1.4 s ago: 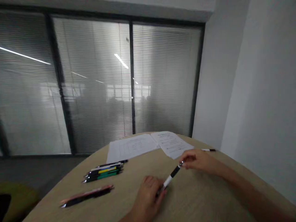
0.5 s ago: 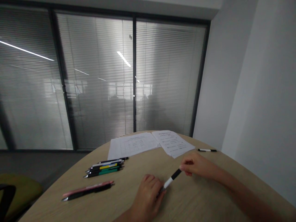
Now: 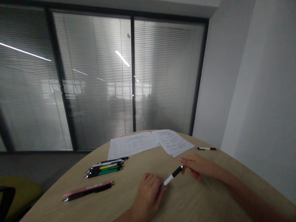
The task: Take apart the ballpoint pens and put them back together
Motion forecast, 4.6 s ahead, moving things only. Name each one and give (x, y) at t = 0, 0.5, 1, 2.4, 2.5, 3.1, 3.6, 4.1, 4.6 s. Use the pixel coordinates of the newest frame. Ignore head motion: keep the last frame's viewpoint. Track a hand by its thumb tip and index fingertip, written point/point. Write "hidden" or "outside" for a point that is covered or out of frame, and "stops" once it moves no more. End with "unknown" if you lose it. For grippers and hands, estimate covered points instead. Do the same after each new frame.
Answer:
white pen with black grip: (171, 178) (169, 176) (170, 178) (172, 179) (172, 179) (173, 180) (163, 188) (189, 160) (195, 154)
left hand: (162, 187)/(163, 190) (163, 186)/(164, 188) (164, 188)/(164, 191) (164, 187)/(165, 191) (164, 187)/(165, 191) (163, 187)/(166, 188) (161, 187)/(165, 181) (157, 181)/(158, 169) (156, 182)/(160, 173)
right hand: (178, 157)/(184, 176) (182, 165)/(179, 163) (180, 163)/(186, 174) (182, 164)/(189, 175) (182, 165)/(187, 174) (187, 171)/(191, 177) (168, 192)/(162, 191) (184, 150)/(178, 143) (196, 128)/(197, 144)

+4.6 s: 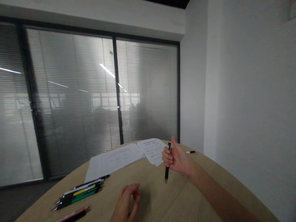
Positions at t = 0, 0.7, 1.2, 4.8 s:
white pen with black grip: (168, 162) (172, 158) (171, 161) (187, 153)
left hand: (136, 199)/(139, 188) (138, 201)/(144, 199) (140, 202)/(146, 202) unknown
right hand: (168, 138)/(169, 152) (180, 134)/(171, 148) (170, 139)/(170, 152) (185, 154)/(183, 155)

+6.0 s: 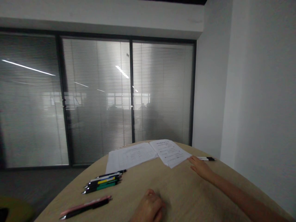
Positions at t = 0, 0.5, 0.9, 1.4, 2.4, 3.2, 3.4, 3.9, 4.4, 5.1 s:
green pen barrel: (102, 187) (102, 187) hidden hidden hidden (142, 167) (144, 166) (157, 179) (159, 180) (160, 183)
silver pen tip cone: hidden hidden hidden hidden hidden (157, 174) (160, 169) hidden hidden hidden
black pen grip sleeve: hidden hidden hidden hidden hidden (152, 172) (155, 168) (167, 176) stops
left hand: (157, 210)/(164, 213) (156, 204)/(162, 196) (117, 179)/(119, 181) (114, 183)/(118, 183) unknown
right hand: (192, 165)/(186, 160) (177, 174)/(177, 168) (178, 173)/(177, 170) (179, 174)/(177, 171) (179, 174)/(177, 170) (179, 172)/(176, 171) (182, 165)/(178, 168) (171, 169)/(173, 181) stops

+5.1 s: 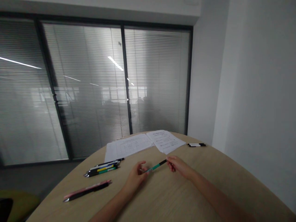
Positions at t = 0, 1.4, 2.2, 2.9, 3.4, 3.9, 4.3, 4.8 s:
green pen barrel: (155, 167) (154, 165) (155, 163) (155, 167) (156, 172) (154, 168) (138, 159) (129, 157)
silver pen tip cone: hidden hidden hidden hidden (167, 162) (168, 156) (167, 160) hidden
black pen grip sleeve: (163, 162) (162, 162) (162, 161) (162, 163) (162, 167) (159, 162) (137, 149) (127, 149)
left hand: (150, 171)/(146, 164) (147, 165)/(146, 177) (147, 166)/(144, 170) (148, 170)/(148, 169) (152, 179)/(153, 179) (150, 175)/(152, 174) (139, 163)/(142, 164) (130, 160)/(134, 163)
right hand: (166, 157)/(168, 165) (166, 159)/(168, 166) (167, 161)/(166, 159) (167, 163)/(165, 160) (167, 160)/(167, 166) (170, 156)/(168, 158) (167, 163)/(165, 161) (158, 175)/(154, 175)

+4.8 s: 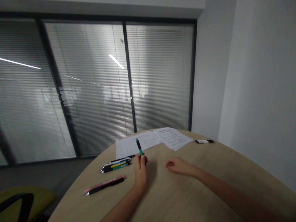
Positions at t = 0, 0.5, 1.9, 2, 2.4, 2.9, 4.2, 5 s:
green pen barrel: (141, 152) (142, 152) (157, 162) (158, 161) (159, 161) (141, 151) (162, 163) (165, 166)
black pen grip sleeve: (139, 145) (139, 144) (164, 152) (164, 151) (170, 143) (161, 164) hidden hidden
left hand: (143, 156)/(146, 158) (143, 155)/(146, 156) (157, 165)/(159, 164) (157, 165)/(159, 164) (157, 166)/(159, 166) (142, 156)/(145, 158) (159, 168)/(161, 169) (161, 172)/(163, 173)
right hand: (169, 169)/(165, 170) (156, 172)/(149, 170) (161, 154)/(161, 153) (162, 153)/(162, 152) (169, 145)/(167, 143) (162, 166)/(157, 163) (174, 145)/(169, 146) (186, 151)/(184, 152)

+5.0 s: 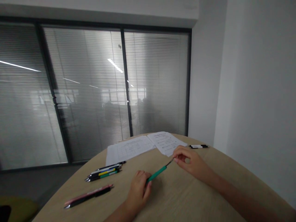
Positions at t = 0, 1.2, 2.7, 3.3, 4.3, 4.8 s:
green pen barrel: (155, 175) (186, 218) (187, 212) (184, 206) (164, 178) (164, 183)
thin ink refill: (169, 163) hidden hidden hidden (171, 161) (172, 151)
left hand: (150, 181)/(153, 182) (177, 221)/(175, 217) (176, 219)/(175, 218) (175, 214)/(174, 214) (162, 186)/(164, 189) (162, 193)/(164, 193)
right hand: (175, 159)/(173, 160) (164, 174)/(163, 176) (161, 178)/(161, 180) (163, 171)/(162, 173) (173, 156)/(175, 161) (179, 143)/(180, 148)

